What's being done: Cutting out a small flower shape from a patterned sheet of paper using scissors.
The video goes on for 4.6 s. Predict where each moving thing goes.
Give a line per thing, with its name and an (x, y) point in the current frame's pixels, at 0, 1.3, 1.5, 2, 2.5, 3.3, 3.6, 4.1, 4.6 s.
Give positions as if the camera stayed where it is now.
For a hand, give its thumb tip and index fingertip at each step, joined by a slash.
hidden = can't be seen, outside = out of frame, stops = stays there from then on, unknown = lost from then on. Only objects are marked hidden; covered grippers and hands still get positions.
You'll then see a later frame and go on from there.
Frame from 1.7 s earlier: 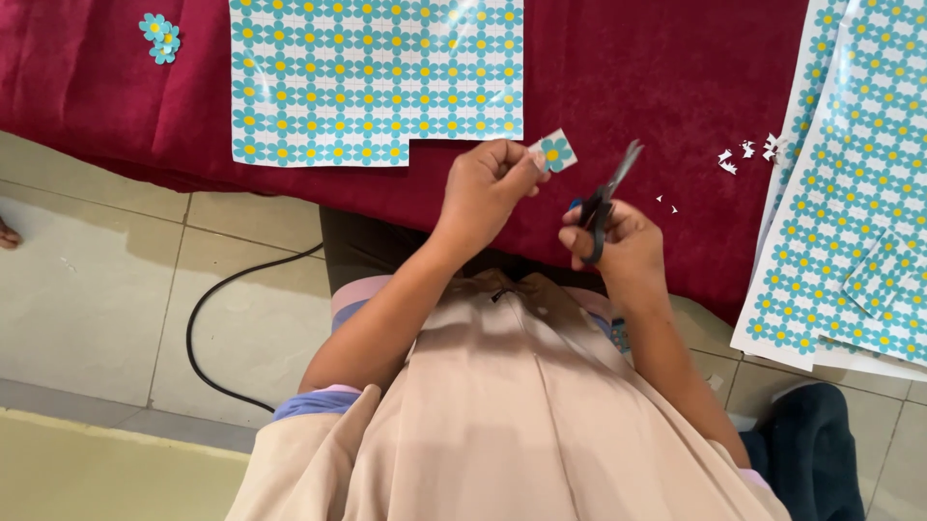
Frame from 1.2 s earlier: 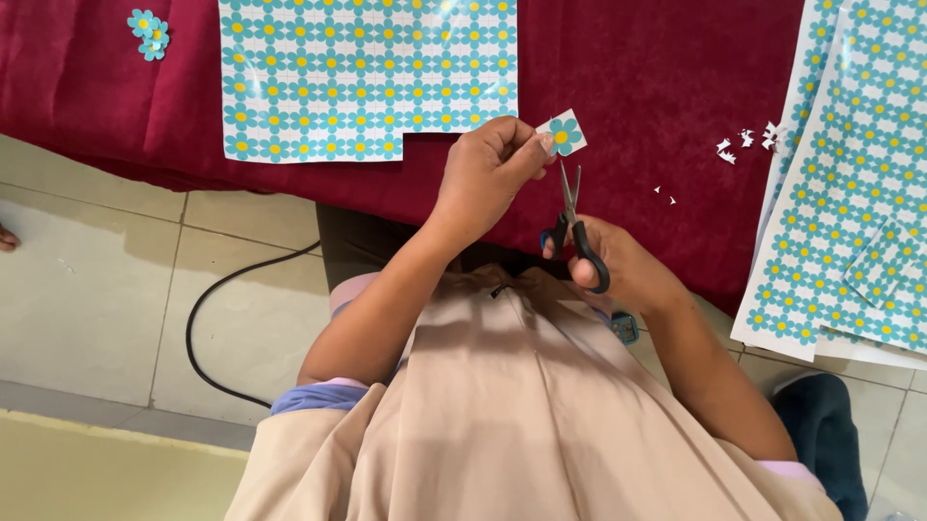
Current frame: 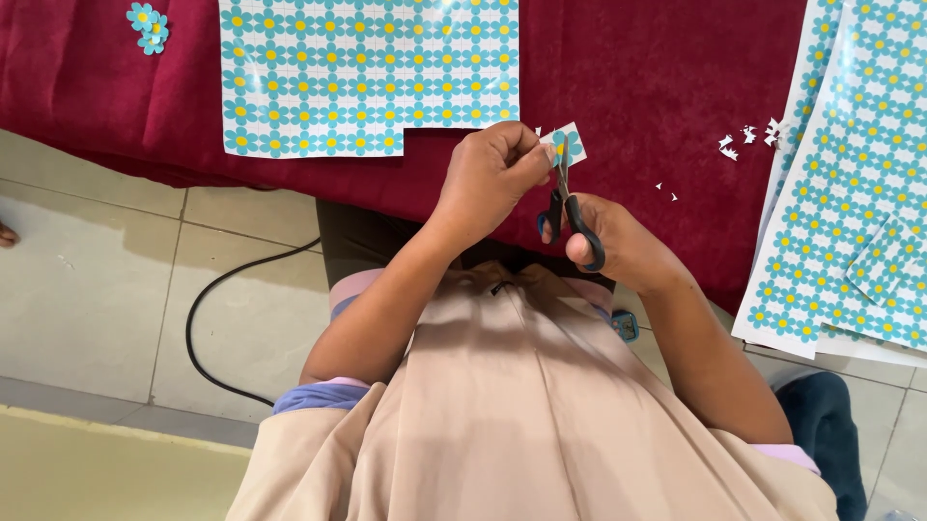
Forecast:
black scissors with blue-trimmed handles: (565, 204) (560, 196) (557, 195) (558, 197) (557, 199) (550, 190) (549, 190) (598, 180) (660, 173)
small paper square with one blue flower: (563, 146) (558, 139) (555, 138) (558, 141) (553, 132) (549, 137) (547, 137) (552, 139) (578, 182)
left hand: (543, 149)/(544, 167) (538, 145)/(543, 160) (534, 146)/(540, 159) (538, 147)/(545, 160) (535, 140)/(541, 156) (533, 147)/(539, 164) (532, 151)/(536, 165) (536, 148)/(540, 165) (572, 193)/(568, 207)
right hand: (559, 239)/(546, 230) (550, 230)/(548, 232) (543, 228)/(545, 232) (540, 232)/(548, 230) (553, 238)/(536, 225) (539, 223)/(533, 215) (533, 221)/(532, 216) (545, 205)/(562, 184) (585, 189)/(630, 157)

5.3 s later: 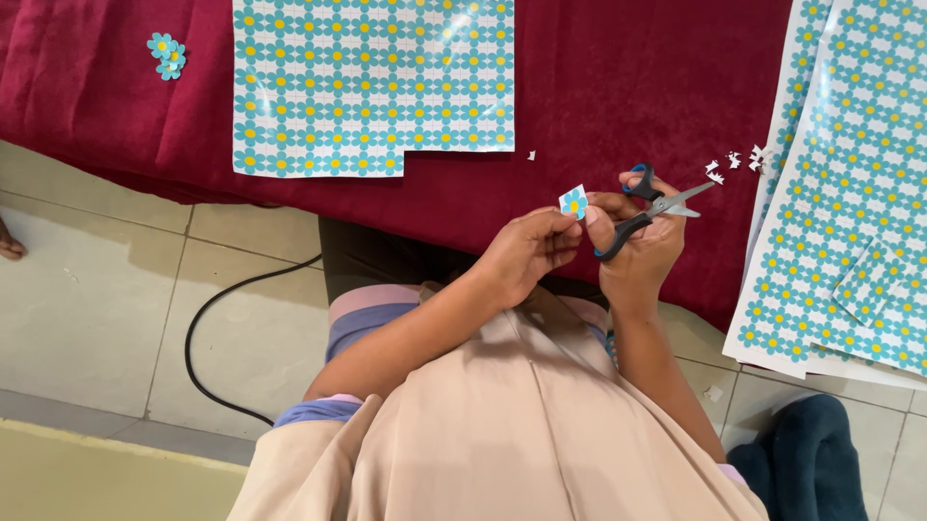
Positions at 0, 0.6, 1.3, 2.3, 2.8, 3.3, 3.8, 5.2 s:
black scissors with blue-trimmed handles: (647, 211) (645, 206) (645, 204) (644, 195) (646, 200) (649, 203) (629, 223) (570, 261)
left hand: (569, 218)/(572, 226) (568, 208)/(570, 209) (568, 208)/(568, 210) (573, 208)/(570, 210) (571, 207)/(570, 210) (557, 191)/(558, 192) (565, 205)/(566, 198) (569, 210)/(562, 202)
right hand: (588, 206)/(638, 185) (582, 211)/(626, 188) (579, 214)/(622, 190) (576, 216)/(608, 192) (579, 215)/(622, 192) (591, 216)/(625, 200) (576, 247)/(600, 220) (575, 291)/(564, 292)

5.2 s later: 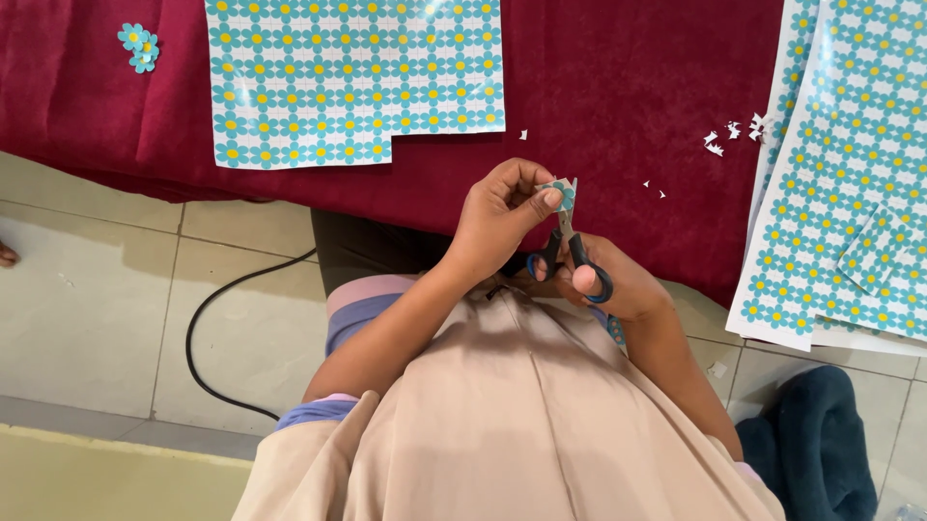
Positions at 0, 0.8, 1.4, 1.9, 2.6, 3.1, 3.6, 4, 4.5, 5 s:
black scissors with blue-trimmed handles: (566, 240) (578, 216) (557, 222) (555, 217) stops
small paper square with one blue flower: (559, 195) (554, 187) (544, 174) (545, 181) (547, 179) (544, 175) (537, 177) (536, 179) (536, 180) (544, 165)
left hand: (563, 188)/(556, 180) (555, 184)/(553, 179) (541, 187)/(540, 192) (538, 191)/(541, 198) (542, 191)/(543, 197) (544, 186)/(539, 194) (536, 187)/(529, 193) (533, 189)/(526, 194) (531, 190)/(527, 192) (551, 177)/(548, 185)
right hand: (572, 271)/(562, 273) (558, 244)/(563, 259) (528, 257)/(535, 239) (534, 253)/(529, 232) (540, 250)/(532, 241) (538, 247)/(528, 230) (530, 254)/(534, 235) (530, 259)/(534, 240) (531, 259)/(542, 248) (521, 239)/(533, 242)

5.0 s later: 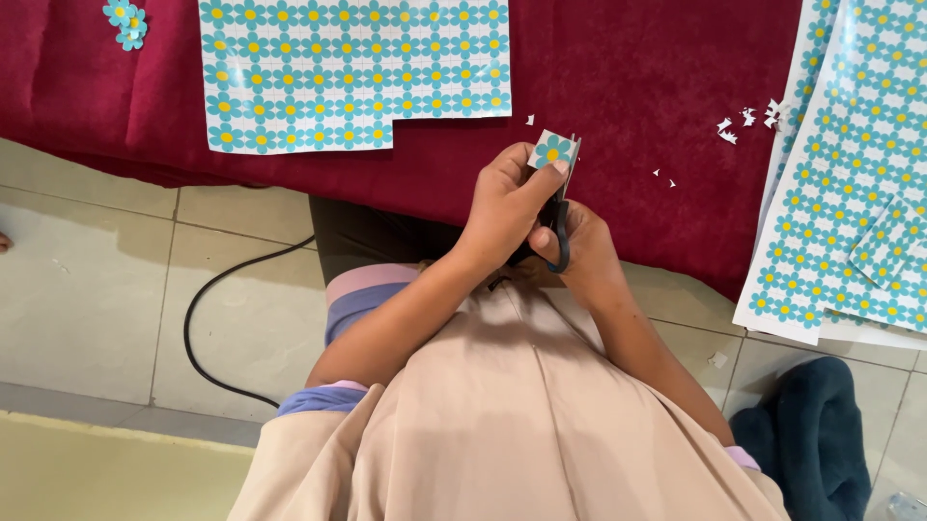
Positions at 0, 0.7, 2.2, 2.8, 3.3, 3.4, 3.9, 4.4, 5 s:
black scissors with blue-trimmed handles: (559, 204) (565, 205) (570, 225) (571, 221) (571, 215) stops
small paper square with one blue flower: (552, 153) (553, 158) (556, 175) (565, 179) stops
left hand: (559, 165)/(556, 174) (562, 178)/(558, 184) (550, 189)/(545, 195) (560, 183)/(556, 204) (553, 175)/(555, 195) stops
right hand: (526, 230)/(538, 232) (550, 241)/(544, 231) (553, 275)/(566, 255) (563, 260)/(540, 228) (566, 256)/(539, 232) (564, 256)/(543, 231) (566, 251)/(543, 227) (566, 253)/(547, 236) (559, 248)/(549, 235)

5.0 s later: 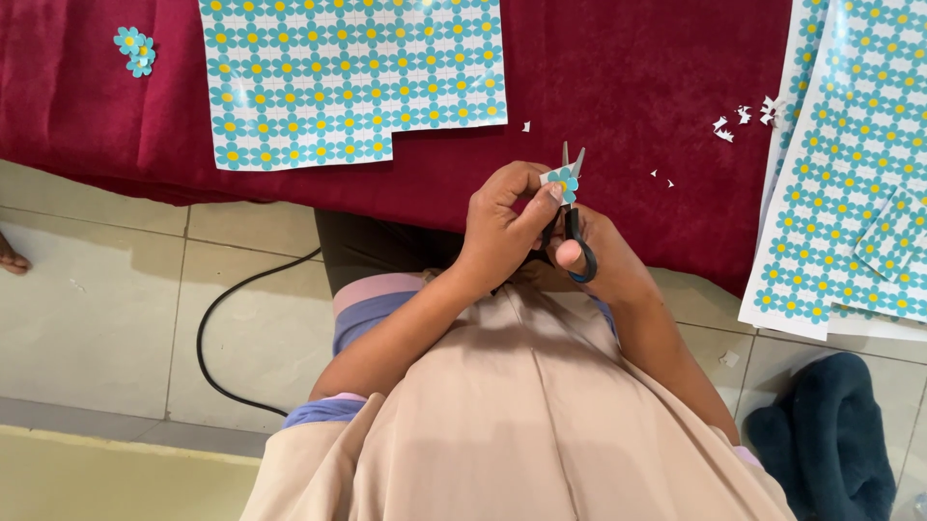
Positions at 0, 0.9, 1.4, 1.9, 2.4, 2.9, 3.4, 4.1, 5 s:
small paper square with one blue flower: (561, 184) (562, 182) (558, 186) (550, 194) (552, 185) (545, 169) stops
left hand: (550, 183)/(548, 201) (554, 181)/(552, 200) (547, 184)/(543, 204) (542, 194)/(535, 204) (542, 185)/(537, 193) (553, 169)/(548, 174) (553, 170)/(552, 178) (554, 173)/(549, 179) (544, 178)/(544, 180)
right hand: (559, 251)/(550, 239) (546, 242)/(540, 229) (555, 254)/(547, 232) (560, 271)/(555, 243) (545, 259)/(557, 243) (518, 231)/(549, 227) (549, 245)/(542, 236) (551, 247)/(550, 233) (537, 251)/(554, 239)

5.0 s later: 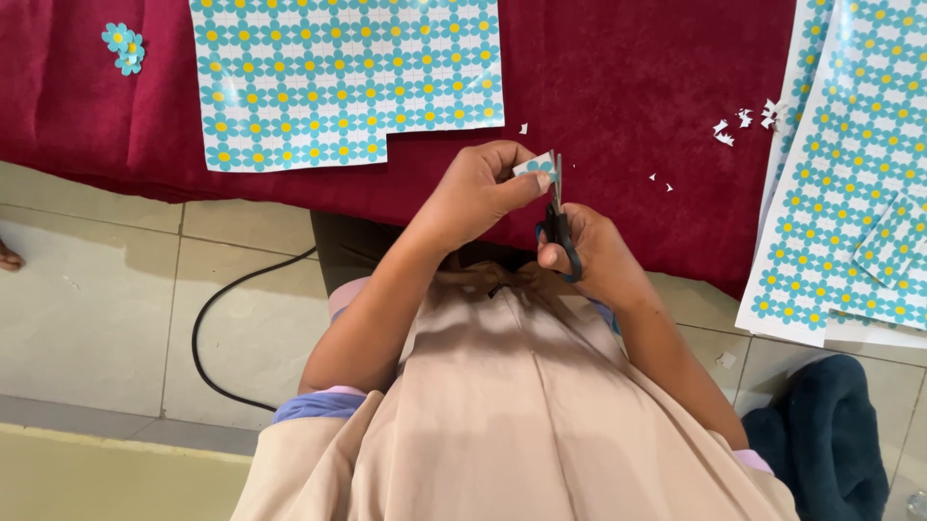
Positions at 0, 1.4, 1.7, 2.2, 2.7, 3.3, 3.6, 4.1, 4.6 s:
small paper square with one blue flower: (536, 171) (547, 167) (543, 172) (538, 178) (540, 178) (551, 190) stops
left hand: (540, 182)/(539, 184) (540, 184)/(538, 193) (535, 190)/(534, 199) (529, 196)/(526, 203) (530, 194)/(527, 203) (547, 201)/(547, 213) (540, 199)/(546, 220) (542, 187)/(545, 216) (555, 196)/(544, 228)
right hand: (532, 255)/(550, 243) (548, 261)/(549, 245) (544, 271)/(552, 252) (540, 289)/(562, 270) (543, 284)/(566, 270) (557, 268)/(535, 241) (561, 277)/(540, 246) (565, 260)/(542, 241) (553, 262)/(538, 226)

